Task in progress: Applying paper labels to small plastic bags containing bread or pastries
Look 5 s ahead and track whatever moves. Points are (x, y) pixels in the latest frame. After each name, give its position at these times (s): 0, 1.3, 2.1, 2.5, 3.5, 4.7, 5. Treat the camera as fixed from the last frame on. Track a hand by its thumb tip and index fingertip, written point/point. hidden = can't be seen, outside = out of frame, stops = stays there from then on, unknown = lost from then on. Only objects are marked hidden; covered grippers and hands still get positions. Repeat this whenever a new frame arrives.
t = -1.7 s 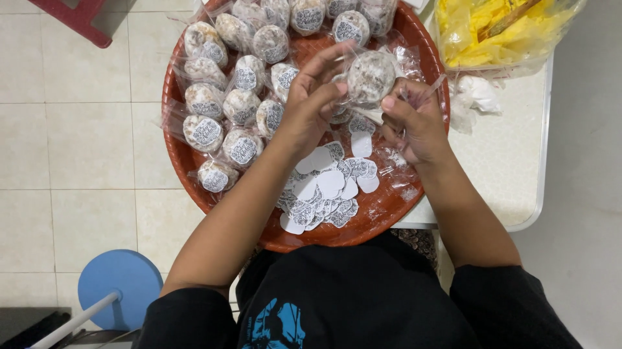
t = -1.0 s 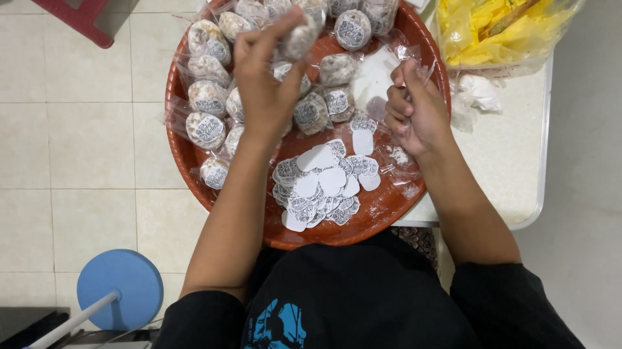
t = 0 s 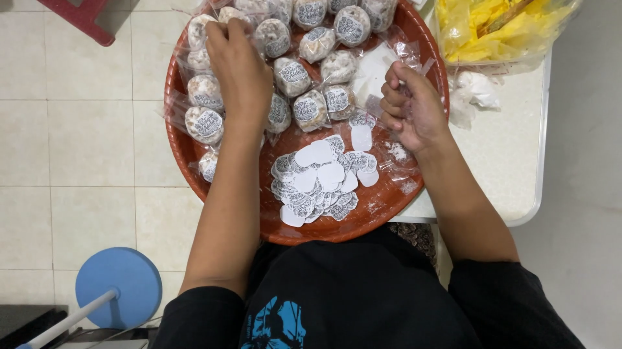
left hand: (247, 50)/(248, 32) (364, 87)/(365, 75) (349, 66)/(341, 68) (353, 71)/(343, 70) (368, 96)/(366, 92) (357, 85)/(353, 84) (357, 86)/(355, 88)
right hand: (397, 63)/(395, 85) (348, 104)/(359, 102) (354, 117)/(362, 109) (388, 70)/(387, 76) (416, 67)/(417, 77) (376, 92)/(369, 91) (359, 98)/(363, 87)

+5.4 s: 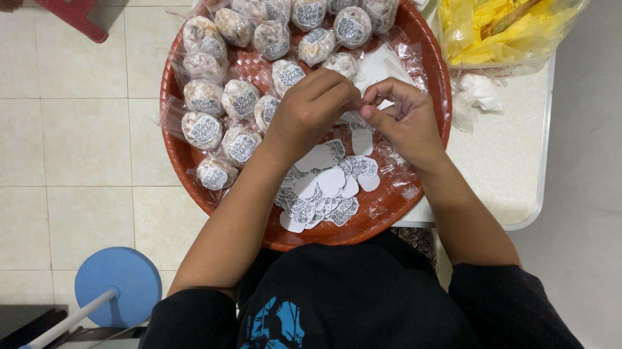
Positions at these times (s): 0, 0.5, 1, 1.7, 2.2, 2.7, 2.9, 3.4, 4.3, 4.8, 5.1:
bagged powdered pastry with label: (345, 109) (346, 109) (339, 96) (348, 99) (357, 99) (361, 95) (362, 95) (366, 96) stops
left hand: (360, 93)/(356, 100) (356, 90)/(354, 96) (334, 62)/(327, 69) (343, 70)/(335, 76) (345, 70)/(337, 74) (342, 69)/(336, 74) (345, 70)/(339, 76) (352, 78)/(345, 79) (348, 73)/(348, 81) (348, 77)/(346, 85) (350, 76)/(344, 90)
right hand: (359, 110)/(363, 101) (370, 99)/(375, 106) (459, 56)/(448, 65) (425, 60)/(412, 75) (385, 84)/(382, 84) (389, 76)/(392, 80) (389, 77)/(391, 80) (390, 79)/(393, 82) (385, 81)/(387, 78) (398, 74)/(392, 91) (397, 75)/(396, 93)

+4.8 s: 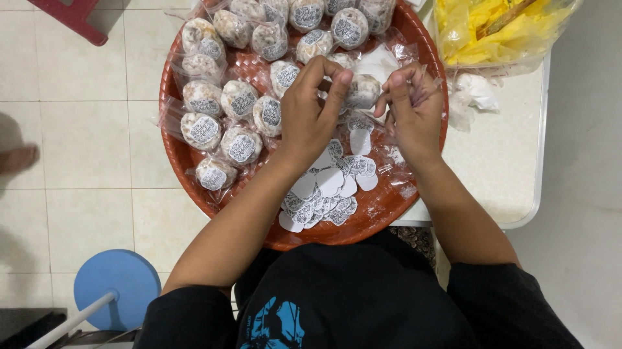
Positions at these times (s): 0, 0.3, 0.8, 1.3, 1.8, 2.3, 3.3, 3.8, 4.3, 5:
bagged powdered pastry with label: (363, 91) (364, 90) (361, 86) (367, 69) (373, 77) (372, 83) (312, 42) (320, 51) stops
bagged powdered pastry with label: (269, 41) (269, 41) (269, 41) (269, 41) (269, 41) (269, 41) (269, 41) (269, 41) (262, 42) (355, 97)
left hand: (346, 76)/(343, 84) (347, 75)/(341, 90) (344, 75)/(338, 92) (344, 79)/(336, 90) (353, 93)/(339, 62) (353, 99)/(356, 54) (307, 60)/(307, 39) (245, 46)/(239, 2) (240, 49)/(247, 25) (352, 77)/(349, 51)
right hand: (395, 73)/(389, 91) (394, 74)/(393, 92) (388, 80)/(381, 93) (387, 82)/(389, 98) (389, 97)/(401, 107) (390, 101)/(399, 108) (390, 76)/(398, 72) (388, 79)/(396, 71) (386, 79)/(392, 72) (353, 109)/(357, 89)

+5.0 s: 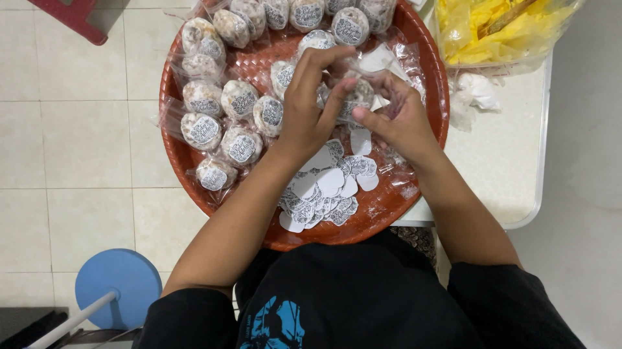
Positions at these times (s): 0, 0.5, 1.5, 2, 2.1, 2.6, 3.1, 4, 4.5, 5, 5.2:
bagged powdered pastry with label: (355, 98) (353, 90) (346, 100) (347, 105) (347, 105) (350, 96) (352, 93) (365, 88) (371, 85) (380, 79) (380, 77)
left hand: (352, 77)/(349, 52) (351, 82)/(349, 76) (366, 94)/(360, 88) (368, 95)/(364, 92) (368, 97)/(365, 93) (348, 76)/(345, 79) (338, 68)/(338, 76) (343, 71)/(342, 79) (351, 76)/(353, 85) (353, 81)/(351, 90) (356, 83)/(352, 93)
right hand: (353, 110)/(357, 90) (420, 76)/(398, 61) (365, 99)/(370, 89) (375, 95)/(377, 100) (378, 92)/(377, 101) (447, 62)/(438, 66) (434, 59)/(429, 60) (390, 77)/(396, 81) (395, 75)/(389, 82) (406, 82)/(403, 84) (406, 85)/(408, 67)

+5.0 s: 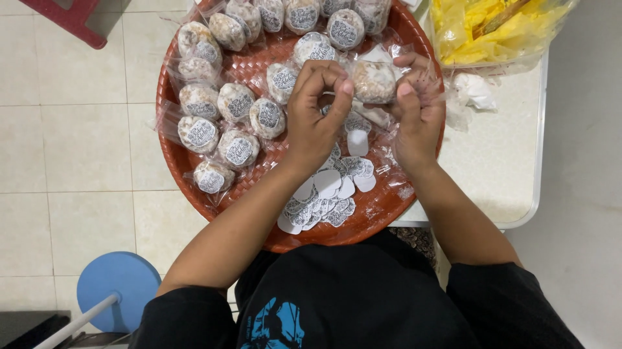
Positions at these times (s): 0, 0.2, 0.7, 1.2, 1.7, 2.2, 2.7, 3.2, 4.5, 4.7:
bagged powdered pastry with label: (373, 81) (374, 80) (369, 81) (366, 91) (261, 34) (273, 55) stops
bagged powdered pastry with label: (235, 103) (235, 103) (235, 103) (235, 103) (235, 103) (235, 103) (235, 103) (283, 88) (358, 82) (356, 88)
left hand: (347, 84)/(345, 93) (350, 86)/(346, 95) (345, 90)/(335, 99) (344, 92)/(366, 68) (268, 53)/(256, 22) (274, 75)/(280, 49) (223, 89)/(203, 70) (280, 83)/(274, 87) (350, 69)/(349, 74) (368, 84)/(365, 82)
right hand: (399, 84)/(397, 86) (400, 87)/(402, 69) (388, 94)/(394, 102) (388, 97)/(395, 102) (389, 79)/(394, 86) (383, 82)/(389, 83) (379, 84)/(386, 81) (351, 108)/(350, 89) (396, 70)/(402, 65) (428, 76)/(416, 62)

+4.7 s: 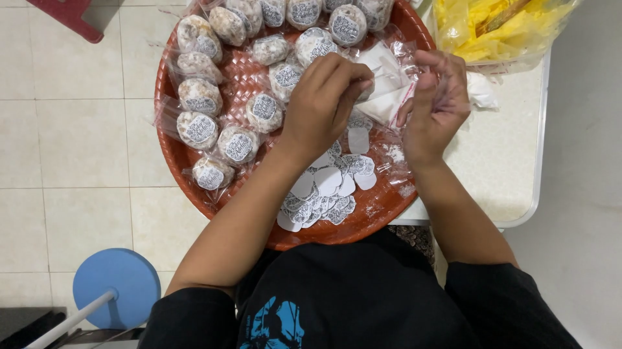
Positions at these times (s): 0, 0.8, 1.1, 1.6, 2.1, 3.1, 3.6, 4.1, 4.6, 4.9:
bagged powdered pastry with label: (358, 85) (349, 95) (351, 95) (351, 89) (350, 93) (363, 98) (351, 89) (354, 90) (360, 88) (365, 83)
left hand: (370, 81)/(368, 79) (369, 84)/(366, 82) (376, 91)/(369, 85) (356, 77)/(350, 77) (367, 85)/(362, 82) (373, 89)/(366, 87) (346, 68)/(342, 74) (335, 60)/(335, 68) (341, 66)/(342, 72) (345, 70)/(349, 74)
right hand: (431, 74)/(419, 59) (364, 95)/(376, 80) (370, 89)/(378, 89) (405, 81)/(404, 97) (366, 92)/(373, 80) (397, 92)/(389, 96) (480, 64)/(468, 70) (430, 60)/(425, 64) (384, 76)/(384, 73) (392, 70)/(391, 75)

